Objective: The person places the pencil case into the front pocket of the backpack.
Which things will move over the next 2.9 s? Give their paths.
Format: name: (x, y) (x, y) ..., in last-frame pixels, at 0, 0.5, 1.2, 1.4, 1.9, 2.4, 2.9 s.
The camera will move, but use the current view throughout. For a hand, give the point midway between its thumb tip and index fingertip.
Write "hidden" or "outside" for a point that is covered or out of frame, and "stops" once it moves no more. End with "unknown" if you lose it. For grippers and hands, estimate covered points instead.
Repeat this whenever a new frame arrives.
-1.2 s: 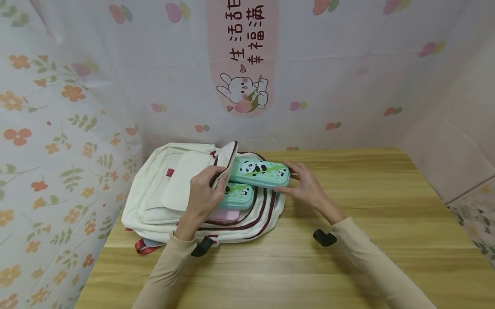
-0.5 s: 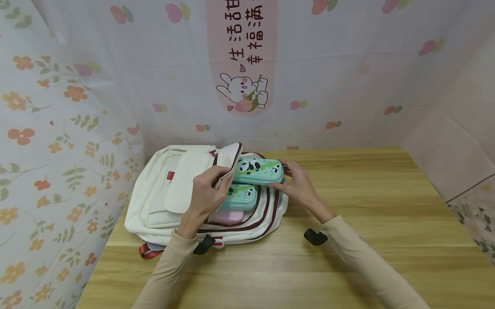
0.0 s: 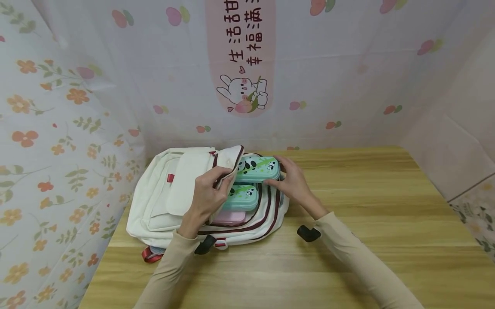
left hand: (235, 176) (236, 175) (238, 178) (239, 178) (241, 178) (250, 185) (258, 192)
right hand: (271, 169) (276, 171) (260, 174) (259, 175) (256, 176) (276, 177) (293, 177)

